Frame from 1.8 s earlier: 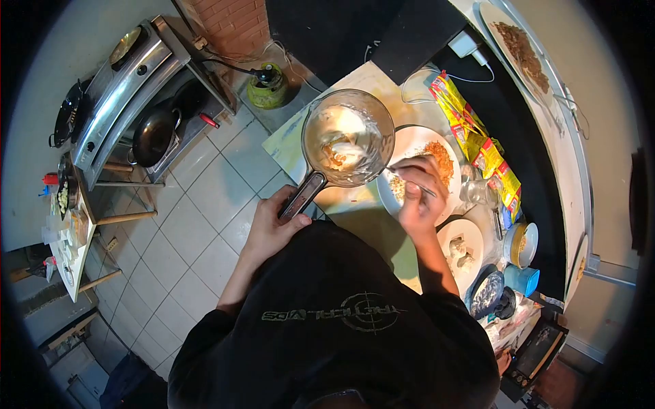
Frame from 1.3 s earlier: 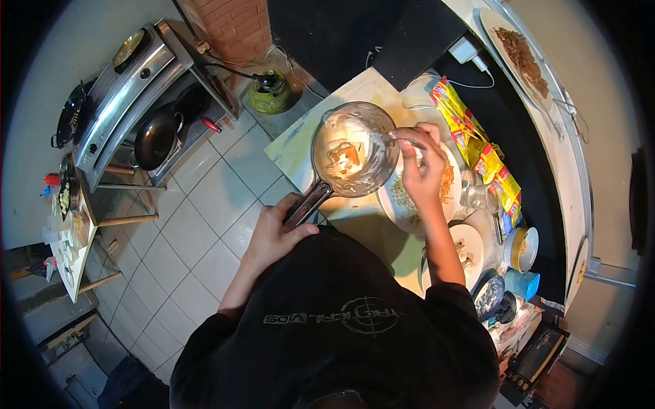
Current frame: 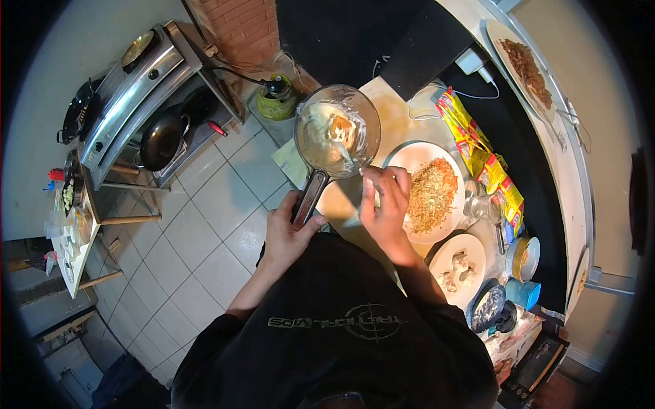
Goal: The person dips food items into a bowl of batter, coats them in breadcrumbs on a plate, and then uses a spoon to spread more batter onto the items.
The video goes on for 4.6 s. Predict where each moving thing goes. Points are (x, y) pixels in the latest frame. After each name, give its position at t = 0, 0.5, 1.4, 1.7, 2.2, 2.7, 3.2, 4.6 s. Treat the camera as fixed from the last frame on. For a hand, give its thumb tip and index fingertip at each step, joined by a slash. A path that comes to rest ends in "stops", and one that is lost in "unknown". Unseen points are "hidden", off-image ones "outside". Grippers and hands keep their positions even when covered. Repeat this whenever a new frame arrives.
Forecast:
glass saucepan with dark handle: (337, 135) (335, 137) (331, 133) (332, 134) (345, 145) (350, 152) (347, 148) (353, 148)
metal spoon: (355, 166) (349, 163) (371, 156) (392, 142) (408, 130) (395, 157) (361, 184) (358, 183)
batter-coated food piece: (341, 129) (338, 130) (340, 133) (342, 139) (363, 152) (364, 168) (353, 149) (357, 147)
left hand: (330, 214)/(307, 200) (329, 218)/(302, 201) (323, 217)/(301, 198) (320, 222)/(305, 198) (312, 233)/(309, 205) (314, 238)/(310, 210) (329, 235)/(308, 209) (333, 237)/(313, 212)
right hand: (366, 181)/(363, 169) (370, 164)/(362, 162) (386, 183)/(380, 175) (427, 157)/(414, 155) (435, 118)/(423, 125) (414, 144)/(411, 151) (375, 208)/(367, 200) (379, 211)/(363, 199)

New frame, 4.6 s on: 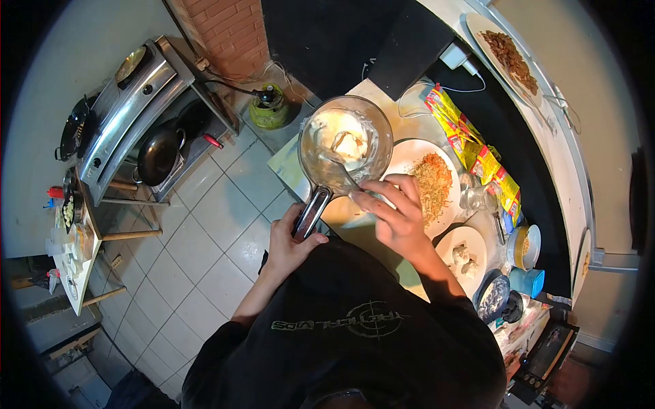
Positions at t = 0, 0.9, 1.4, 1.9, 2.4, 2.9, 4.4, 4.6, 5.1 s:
glass saucepan with dark handle: (345, 147) (350, 150) (349, 151) (351, 156) (353, 156) stops
metal spoon: (351, 180) (359, 187) (382, 152) (384, 158) (405, 169) (396, 165) (403, 159) (399, 159) (411, 157)
batter-coated food piece: (348, 145) (348, 151) (346, 156) (347, 165) (351, 168) (355, 171) (358, 162) stops
left hand: (331, 235)/(310, 212) (335, 238)/(314, 212) (331, 238)/(311, 211) (335, 242)/(309, 214) (335, 239)/(312, 215) (333, 249)/(313, 218) (338, 244)/(313, 214) (336, 247)/(312, 216) (333, 251)/(311, 217)
right hand: (373, 206)/(357, 194) (376, 196)/(372, 190) (404, 168)/(397, 159) (402, 149)/(396, 157) (436, 156)/(424, 163) (431, 156)/(419, 161) (443, 162)/(429, 161) (426, 174)/(420, 172) (450, 154)/(437, 157)

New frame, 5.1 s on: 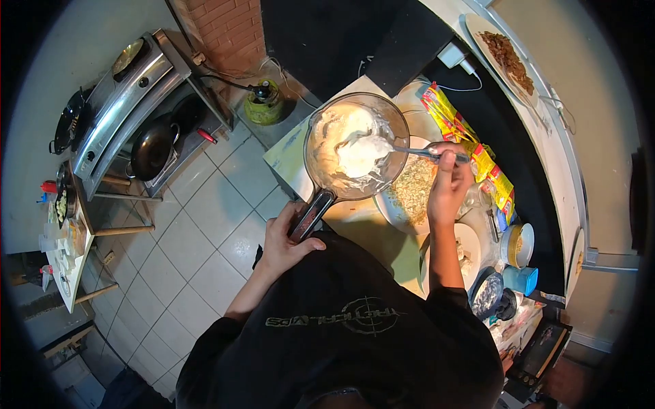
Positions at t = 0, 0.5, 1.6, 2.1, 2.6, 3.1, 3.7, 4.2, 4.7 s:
glass saucepan with dark handle: (355, 148) (353, 147) (352, 152) (349, 149) (341, 141) (342, 144) (345, 149) (339, 139) (332, 145)
metal spoon: (409, 150) (408, 145) (383, 160) (379, 166) (363, 171) (384, 151) (378, 140) (341, 182) (359, 172)
batter-coated food piece: (357, 158) (354, 155) (344, 161) (341, 155) (338, 153) (342, 157) (339, 158) (339, 149) (325, 162)
left hand: (330, 244)/(308, 210) (330, 240)/(307, 207) (336, 245)/(310, 208) (336, 232)/(308, 204) (326, 232)/(303, 202) (324, 237)/(301, 204) (327, 232)/(303, 206) (329, 227)/(301, 204) (329, 220)/(301, 201)
right hand: (448, 148)/(435, 151) (444, 130)/(431, 138) (406, 152)/(396, 157) (410, 166)/(398, 163) (379, 194)/(370, 187) (398, 171)/(391, 160) (392, 135)/(385, 138) (351, 200)/(343, 190) (389, 168)/(377, 170)

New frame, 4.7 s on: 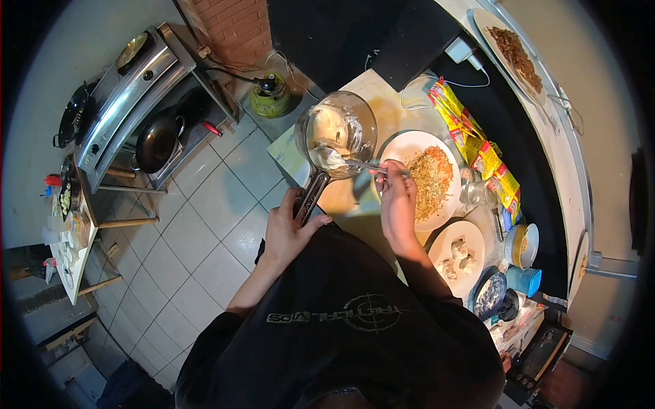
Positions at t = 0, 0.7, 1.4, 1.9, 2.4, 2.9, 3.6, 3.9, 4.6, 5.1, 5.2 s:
glass saucepan with dark handle: (336, 138) (339, 132) (330, 130) (341, 134) (344, 135) stops
metal spoon: (362, 166) (387, 164) (393, 155) (387, 154) (401, 146) (403, 133) (392, 163) (375, 176) (371, 175) (363, 174) (357, 177)
batter-coated food piece: (329, 155) (344, 149) (337, 147) (345, 154) (352, 151) (351, 150) (352, 152) (347, 153) stops
left hand: (331, 215)/(303, 195) (322, 219)/(304, 196) (308, 217)/(301, 197) (316, 222)/(304, 197) (318, 221)/(306, 196) (319, 234)/(305, 199) (316, 241)/(306, 198) (313, 238)/(305, 199) stops
right hand: (393, 163)/(381, 165) (408, 184)/(400, 180) (424, 173)/(415, 169) (418, 150)/(406, 153) (432, 139)/(422, 145) (435, 131)/(425, 132) (413, 175)/(404, 167) (385, 215)/(381, 208) (377, 207)/(371, 205) (373, 210)/(367, 210) (369, 209)/(361, 207)

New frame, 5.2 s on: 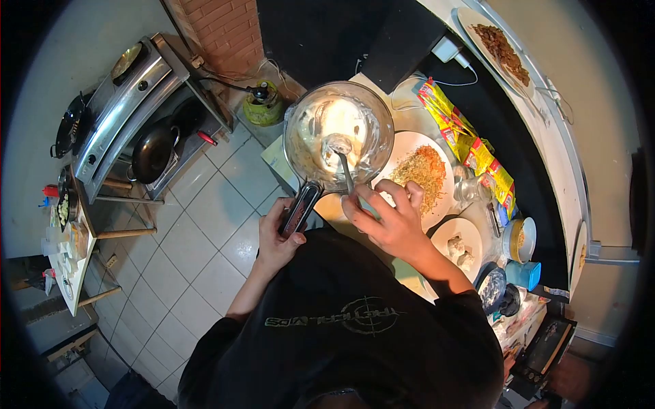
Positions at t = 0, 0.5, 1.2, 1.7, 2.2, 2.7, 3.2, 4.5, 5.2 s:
glass saucepan with dark handle: (337, 140) (329, 146) (336, 151) (368, 160) (429, 200) (462, 244) (488, 265) (488, 254) (489, 257)
metal spoon: (348, 176) (352, 175) (358, 167) (403, 172) (450, 215) (476, 265) (496, 284) (473, 296) (472, 295)
batter-coated food piece: (336, 153) (326, 163) (324, 164) (371, 164) (438, 206) (483, 260) (507, 283) (479, 295) (478, 294)
left hand: (304, 237)/(300, 202) (316, 230)/(296, 209) (327, 225)/(302, 209) (327, 235)/(317, 217) (381, 260)/(367, 238) (427, 291)/(407, 267) (459, 305)/(442, 284) stops
right hand: (361, 207)/(353, 205) (367, 184)/(361, 176) (388, 159)/(375, 162) (438, 170)/(426, 169) (477, 218)/(465, 215) (495, 272)/(485, 267) (512, 293)/(504, 288) (483, 301)/(477, 298) (485, 300)/(479, 297)

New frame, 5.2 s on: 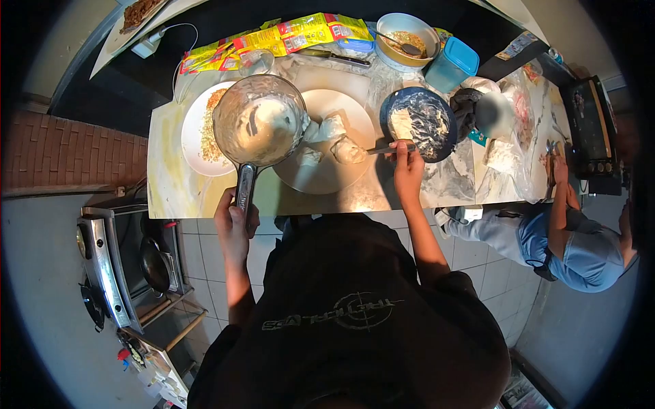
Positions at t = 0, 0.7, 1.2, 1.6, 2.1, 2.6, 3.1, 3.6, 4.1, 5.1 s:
glass saucepan with dark handle: (259, 123) (253, 131) (285, 131) (316, 129) (309, 113) (319, 111) (320, 117) (319, 116) (319, 122) (303, 126)
metal spoon: (377, 151) (386, 159) (380, 130) (319, 112) (319, 164) (319, 142) (338, 141) (319, 151) (347, 135) (330, 149)
left hand: (233, 204)/(247, 194) (229, 209)/(246, 201) (277, 205)/(267, 198) (300, 213)/(283, 193) (303, 201)/(284, 181) (314, 199)/(290, 179) (308, 203)/(284, 184) (309, 205)/(283, 185) (306, 211)/(281, 188) (298, 212)/(275, 192)
right hand: (401, 140)/(392, 145) (412, 136)/(403, 143) (428, 118)/(409, 117) (353, 147)/(329, 127) (341, 189)/(329, 169) (327, 158)/(326, 140) (354, 165)/(351, 153) (334, 170)/(329, 158) (368, 142)/(359, 134) (345, 164)/(341, 152)

